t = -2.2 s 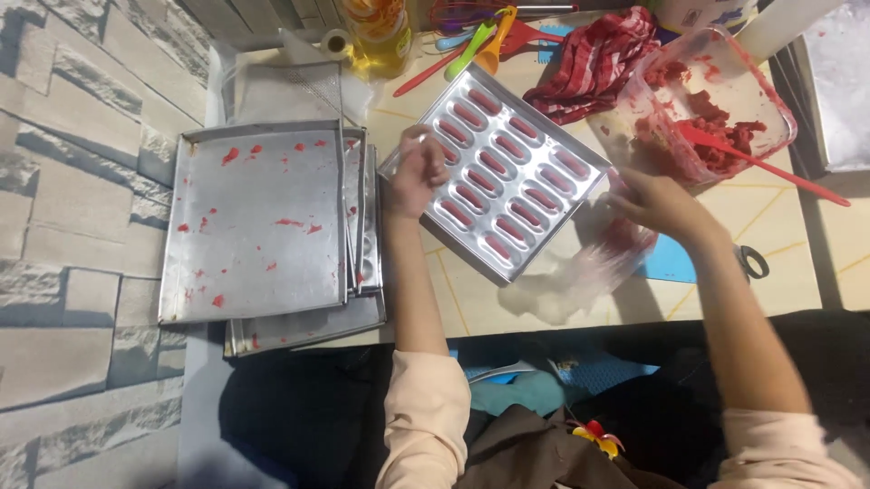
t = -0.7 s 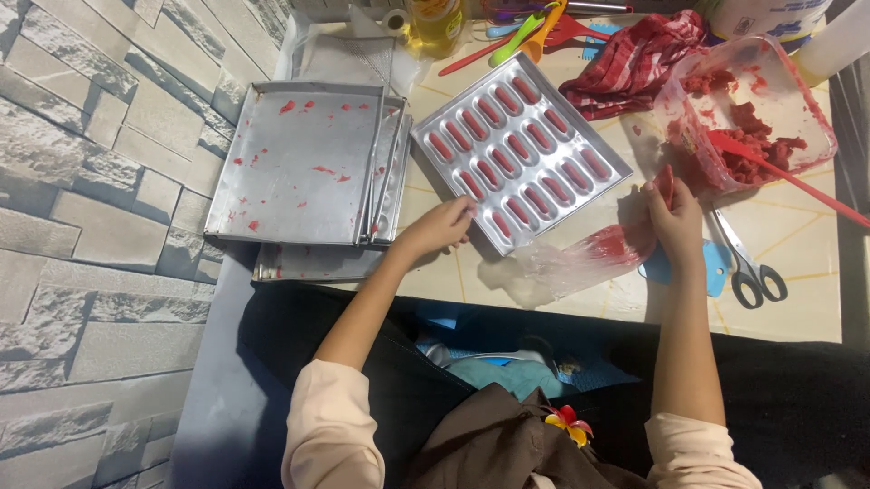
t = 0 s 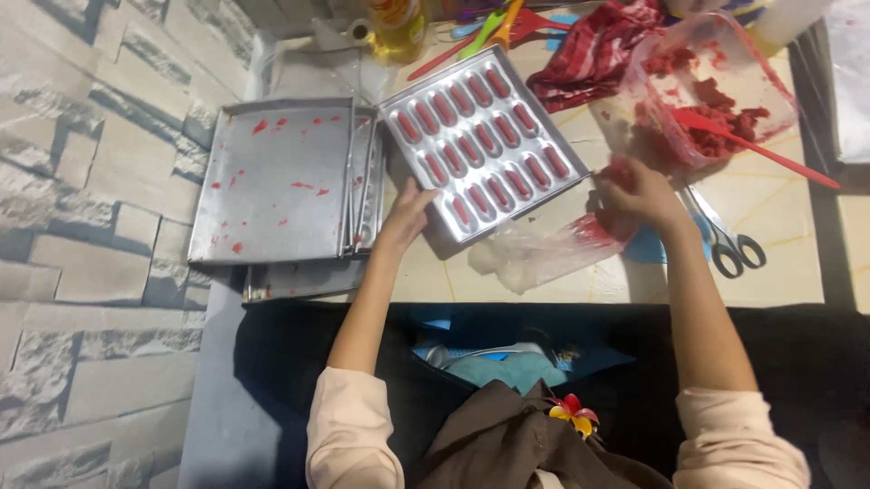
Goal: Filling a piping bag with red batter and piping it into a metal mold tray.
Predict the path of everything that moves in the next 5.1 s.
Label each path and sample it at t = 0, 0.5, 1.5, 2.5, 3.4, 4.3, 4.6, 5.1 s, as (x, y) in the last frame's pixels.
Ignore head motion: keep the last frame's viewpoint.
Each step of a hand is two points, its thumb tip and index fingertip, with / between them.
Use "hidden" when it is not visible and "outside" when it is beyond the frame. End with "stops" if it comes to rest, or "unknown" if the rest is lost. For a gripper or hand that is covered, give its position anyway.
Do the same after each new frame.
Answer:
clear piping bag with red batter: (578, 239) (622, 223) stops
red silicone spatula: (748, 145) (748, 145) (770, 102) (780, 91) (806, 120) (782, 167) (778, 169) (784, 175)
left hand: (451, 175)/(415, 163) (434, 185)/(428, 171) stops
right hand: (602, 188)/(611, 171) (686, 160)/(680, 151) (762, 113)/(744, 98) (823, 103)/(785, 89) (804, 118)/(795, 110) (786, 169)/(771, 141) (781, 176)/(770, 147) (788, 185)/(774, 154)

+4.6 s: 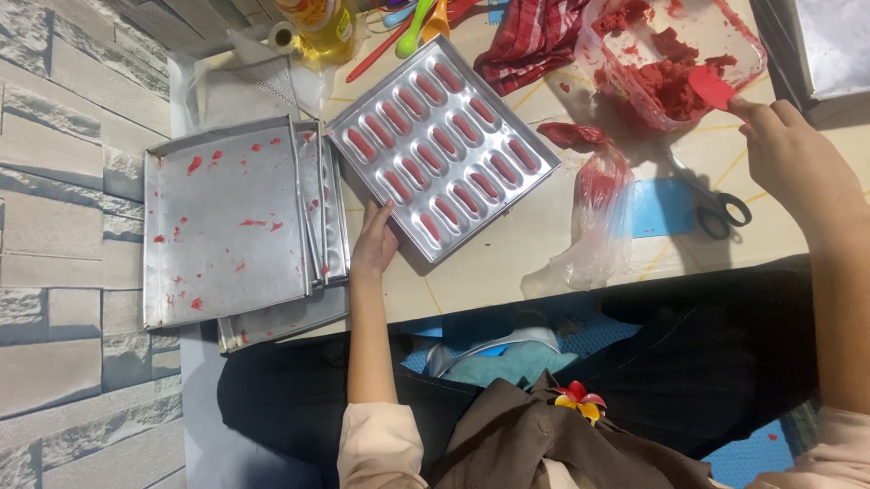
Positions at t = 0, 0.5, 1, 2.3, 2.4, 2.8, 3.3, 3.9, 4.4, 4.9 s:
red silicone spatula: (750, 121) (757, 126) (774, 132) (781, 142) (780, 133) (777, 115) (760, 121) (768, 125) (772, 135) (776, 164)
right hand: (755, 130)/(739, 102) (763, 140)/(744, 109) (777, 142)/(753, 115) (772, 114)/(752, 131) (770, 108)/(753, 127) (780, 88)/(748, 105) (760, 101)/(758, 109) (765, 83)/(757, 110) (766, 94)/(760, 122) (758, 125)/(753, 150)

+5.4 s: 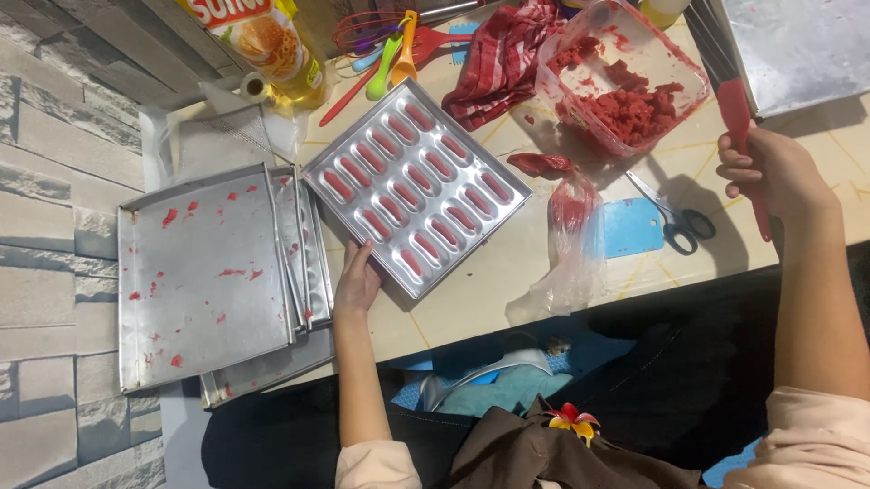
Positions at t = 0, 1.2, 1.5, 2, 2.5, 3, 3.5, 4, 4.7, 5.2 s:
red silicone spatula: (748, 159) (728, 126) (728, 127) (735, 132) (756, 143) (794, 152) (747, 126) (735, 133) (740, 139) (766, 134)
right hand: (737, 123)/(729, 150) (716, 133)/(710, 88) (719, 135)/(709, 93) (724, 140)/(712, 102) (746, 153)/(727, 120) (772, 152)/(764, 134) (745, 108)/(740, 99) (729, 111)/(722, 101) (726, 122)/(720, 112) (767, 111)/(760, 107)

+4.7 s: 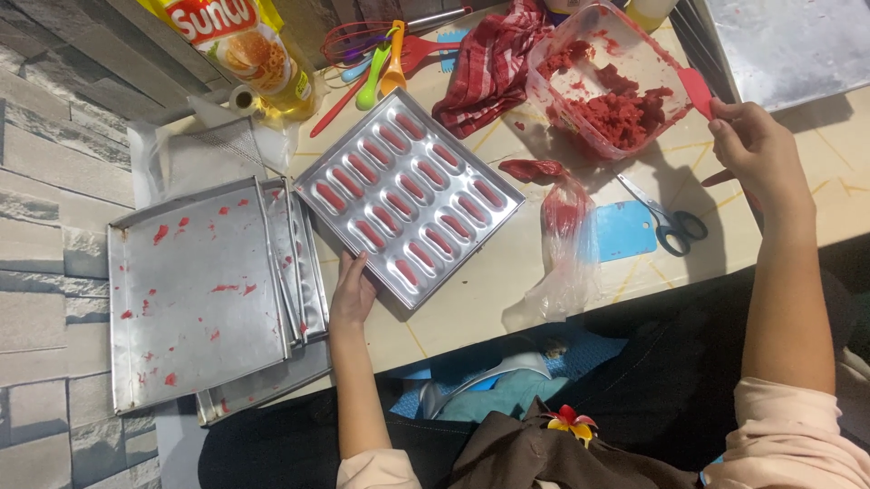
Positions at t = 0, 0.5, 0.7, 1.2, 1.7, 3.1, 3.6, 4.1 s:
red silicone spatula: (729, 140) (754, 134) (744, 135) (741, 138) (744, 135) (731, 138) (736, 133) (726, 128)
right hand: (715, 124)/(708, 114) (754, 112)/(747, 107) (742, 111)/(734, 108) (739, 119)/(731, 111) (741, 116)/(732, 111) (727, 129)/(716, 121) (732, 122)/(720, 115) (724, 133)/(713, 100)

